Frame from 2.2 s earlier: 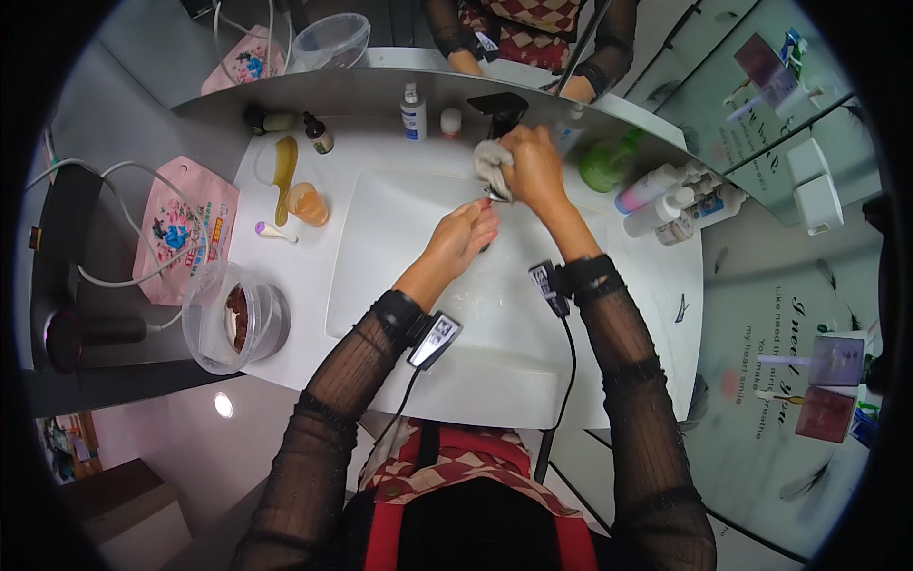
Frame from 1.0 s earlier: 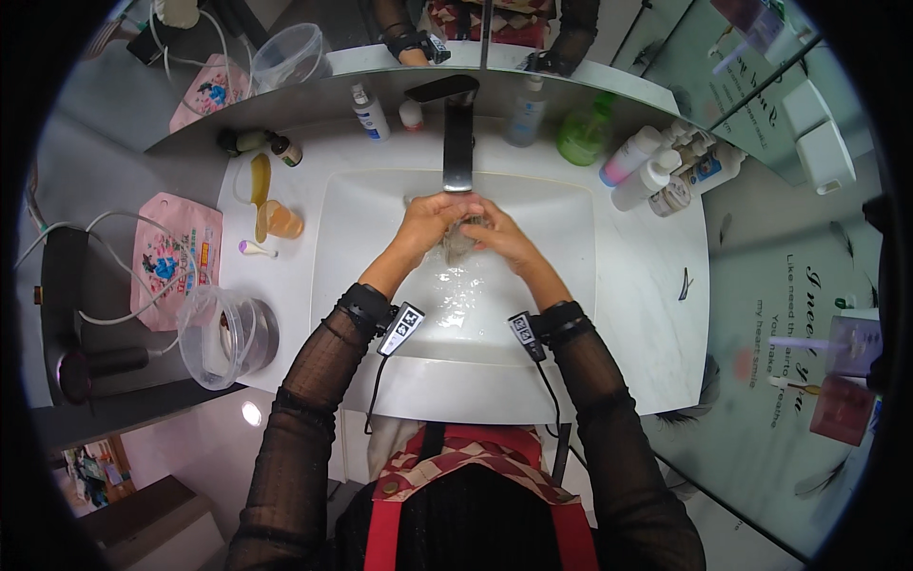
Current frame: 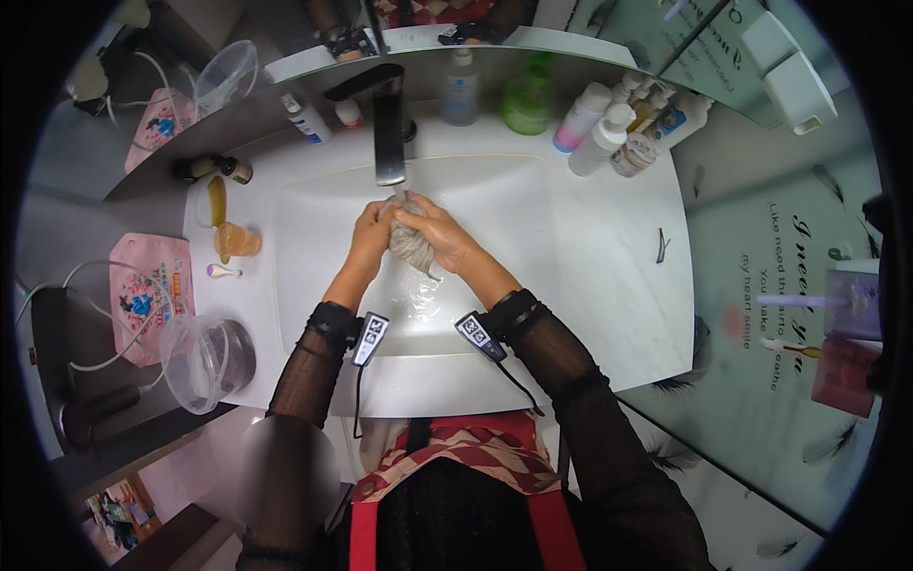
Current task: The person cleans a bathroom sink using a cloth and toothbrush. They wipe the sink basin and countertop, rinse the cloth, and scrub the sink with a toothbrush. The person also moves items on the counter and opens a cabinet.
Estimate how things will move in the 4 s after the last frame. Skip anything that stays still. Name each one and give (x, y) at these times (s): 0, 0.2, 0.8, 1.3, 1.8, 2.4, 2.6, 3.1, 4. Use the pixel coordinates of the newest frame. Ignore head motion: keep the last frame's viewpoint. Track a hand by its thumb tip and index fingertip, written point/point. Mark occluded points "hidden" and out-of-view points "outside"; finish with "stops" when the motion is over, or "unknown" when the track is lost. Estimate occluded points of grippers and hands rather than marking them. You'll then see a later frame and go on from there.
grey-beige cleaning cloth: (411, 240) (406, 219) (419, 228) (495, 223) (557, 303) (524, 308) (547, 297) (459, 293) (590, 352)
left hand: (394, 203)/(398, 205) (392, 195)/(390, 187) (341, 132)/(334, 94) (327, 153)/(322, 123) (380, 254)/(383, 237) (339, 324)/(343, 308) (335, 337)/(341, 322) (335, 356)/(341, 339) (340, 347)/(349, 330)
right hand: (402, 209)/(396, 196) (397, 194)/(402, 178) (400, 214)/(405, 211) (485, 239)/(502, 195) (559, 317)/(548, 297) (528, 319)/(524, 308) (549, 305)/(547, 288) (464, 284)/(462, 271) (588, 355)/(599, 335)

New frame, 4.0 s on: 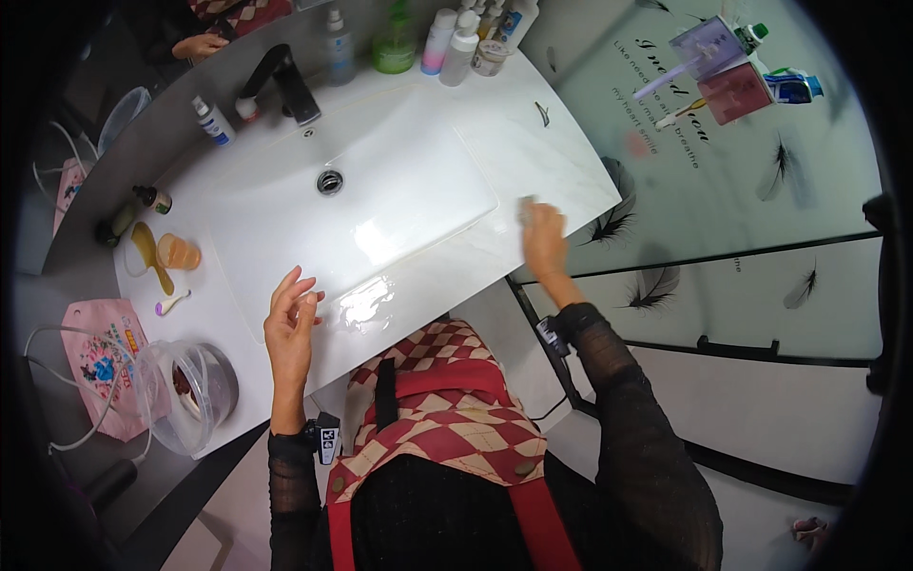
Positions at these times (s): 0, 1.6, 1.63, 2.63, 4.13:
grey-beige cleaning cloth: (529, 211) (593, 174) stops
small dark blue hair clip: (542, 114) (468, 185) (467, 188) outside hidden
left hand: (312, 296)/(313, 280) (470, 180)/(468, 179) (468, 181)/(466, 181) (387, 220)/(391, 217) (348, 280)/(351, 275)
right hand: (529, 219)/(529, 200) (479, 199)/(477, 202) (477, 202)/(474, 205) outside outside

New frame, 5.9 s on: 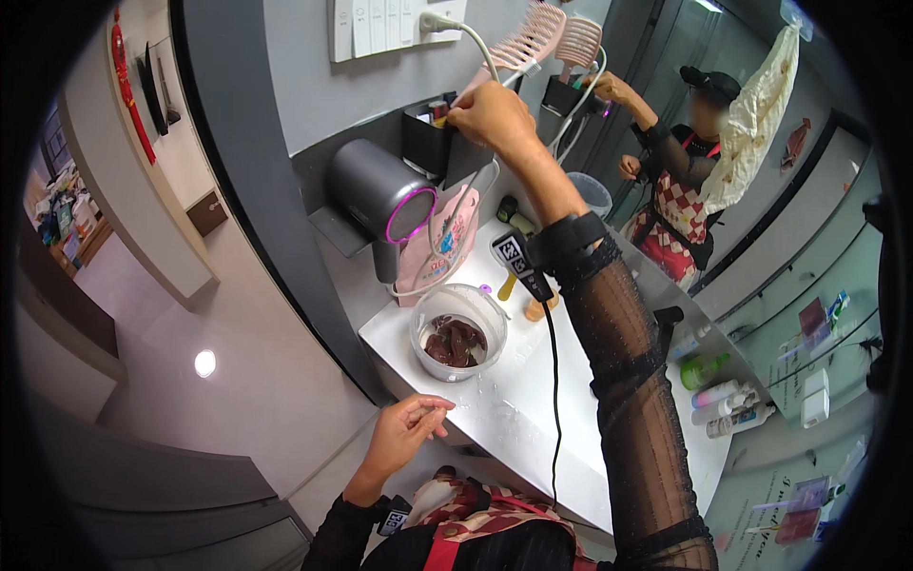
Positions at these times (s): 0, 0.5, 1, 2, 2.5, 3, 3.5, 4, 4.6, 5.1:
grey-beige cleaning cloth: hidden hidden (686, 537) (701, 491) (712, 468) (715, 458) (671, 478) (624, 489) (560, 439) (630, 435)
left hand: (440, 412)/(447, 408) (505, 427)/(510, 426) (575, 460)/(570, 462) (615, 470)/(609, 471) (617, 475)/(611, 476) (610, 462)/(603, 463) (587, 458)/(579, 460) (539, 431)/(535, 430) (482, 423)/(482, 419) (521, 430)/(522, 421)
right hand: (456, 115)/(462, 110) (525, 387)/(513, 359) (660, 546)/(675, 541) (681, 501)/(687, 496) (686, 477)/(690, 472) (696, 463)/(702, 461) (626, 488)/(634, 479) (585, 509)/(595, 492) (517, 451)/(518, 436) (620, 434)/(625, 432)

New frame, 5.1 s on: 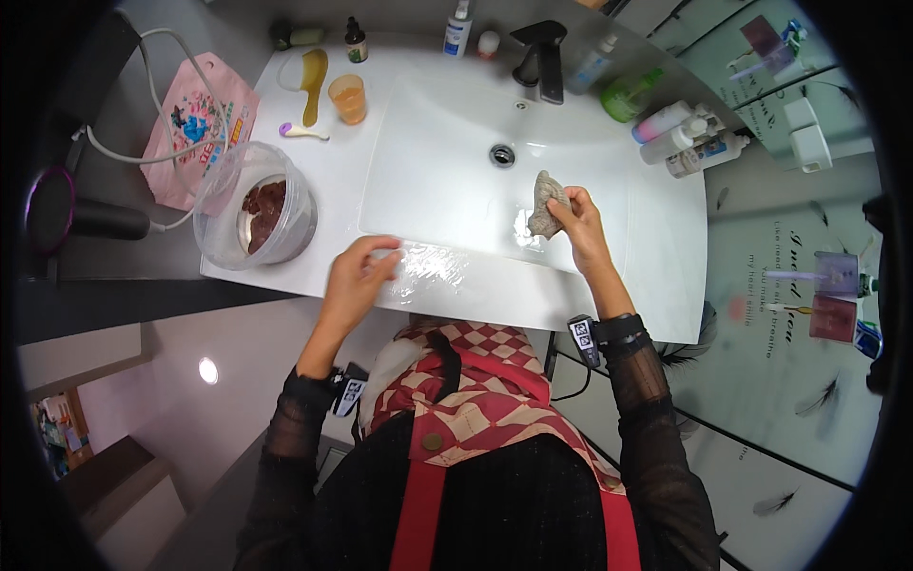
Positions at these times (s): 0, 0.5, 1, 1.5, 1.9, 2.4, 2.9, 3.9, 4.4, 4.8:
grey-beige cleaning cloth: (546, 206) (545, 198) (479, 169) (510, 152) (504, 145) (524, 156) (512, 142) (511, 141) (510, 146) (481, 138)
left hand: (399, 259)/(399, 246) (541, 194)/(527, 176) (489, 145)/(485, 148) (506, 115)/(507, 117) (502, 104)/(505, 107) (524, 141)/(515, 126) (484, 99)/(493, 104) (495, 102)/(496, 113) (507, 117)/(508, 119) (456, 111)/(463, 114)
right hand: (546, 201)/(553, 196) (560, 191)/(571, 190) (531, 85)/(540, 65) (531, 33)/(533, 27) (525, 141)/(525, 131) (527, 114)/(517, 116) (521, 143)/(518, 142) (529, 109)/(517, 109) (530, 135)/(524, 121) (502, 153)/(503, 146)

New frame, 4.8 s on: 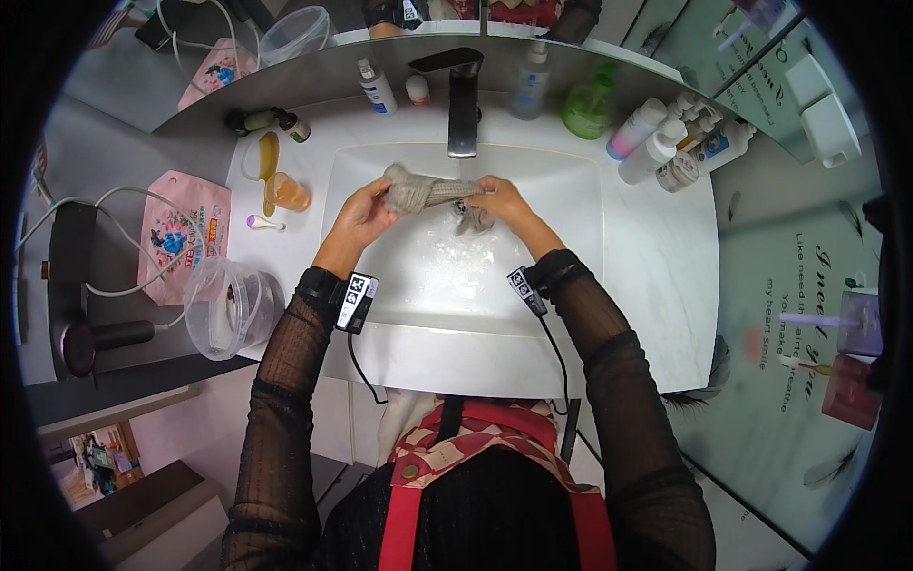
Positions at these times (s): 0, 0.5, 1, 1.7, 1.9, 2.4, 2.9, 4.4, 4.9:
grey-beige cleaning cloth: (432, 194) (448, 198) (465, 205) (472, 198) (469, 196) (395, 218) (399, 214) hidden (428, 182)
left hand: (393, 177)/(405, 175) (435, 164)/(453, 179) (459, 166)/(461, 178) (467, 171)/(466, 163) (463, 177)/(465, 168) (389, 188)/(405, 173) (368, 175)/(379, 158) (435, 211)/(443, 190) (408, 209)/(415, 168)
right hand: (460, 204)/(465, 194) (444, 193)/(452, 173) (469, 171)/(459, 180) (501, 169)/(501, 149) (453, 105)/(454, 69) (430, 159)/(420, 160) (449, 210)/(408, 250) (435, 230)/(445, 221) (426, 214)/(431, 197)

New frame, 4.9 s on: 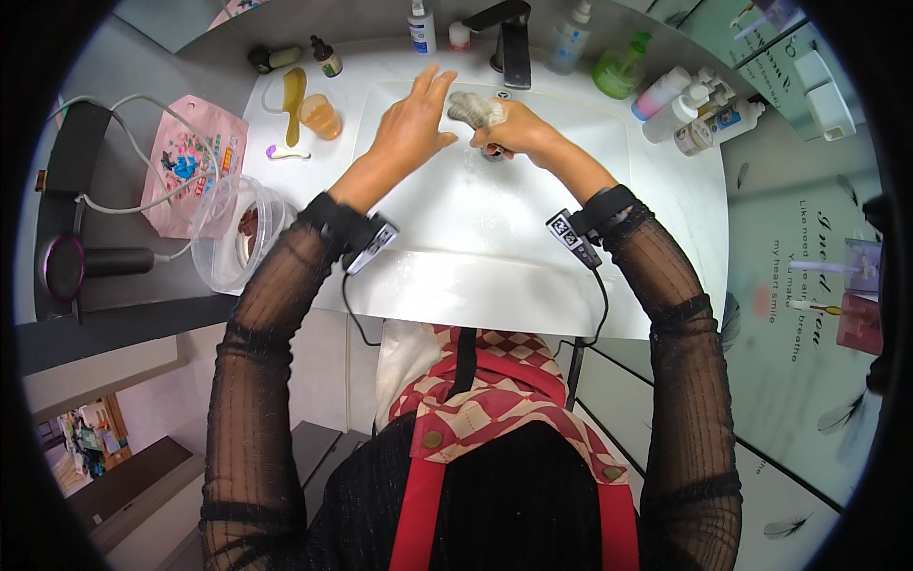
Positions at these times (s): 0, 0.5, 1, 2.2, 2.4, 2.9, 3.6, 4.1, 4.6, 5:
grey-beige cleaning cloth: (475, 113) (480, 146) (485, 177) (385, 175) (392, 201) (413, 204) (397, 200) (409, 166) (410, 151) (401, 205)
left hand: (455, 135)/(466, 96) (461, 159)/(466, 146) (486, 200)/(480, 186) (379, 256)/(391, 255) (329, 278)/(343, 273) (286, 302)/(297, 293) (297, 293)/(309, 287) (292, 292)/(302, 285) (210, 303)/(235, 290) (232, 278)/(239, 283)
right hand: (471, 142)/(475, 128) (461, 193)/(474, 182) (490, 192)/(482, 155) (397, 183)/(392, 162) (401, 209)/(394, 194) (416, 215)/(405, 205) (381, 185)/(388, 173) (386, 131)/(394, 120) (386, 119)/(393, 109) (398, 218)/(386, 199)

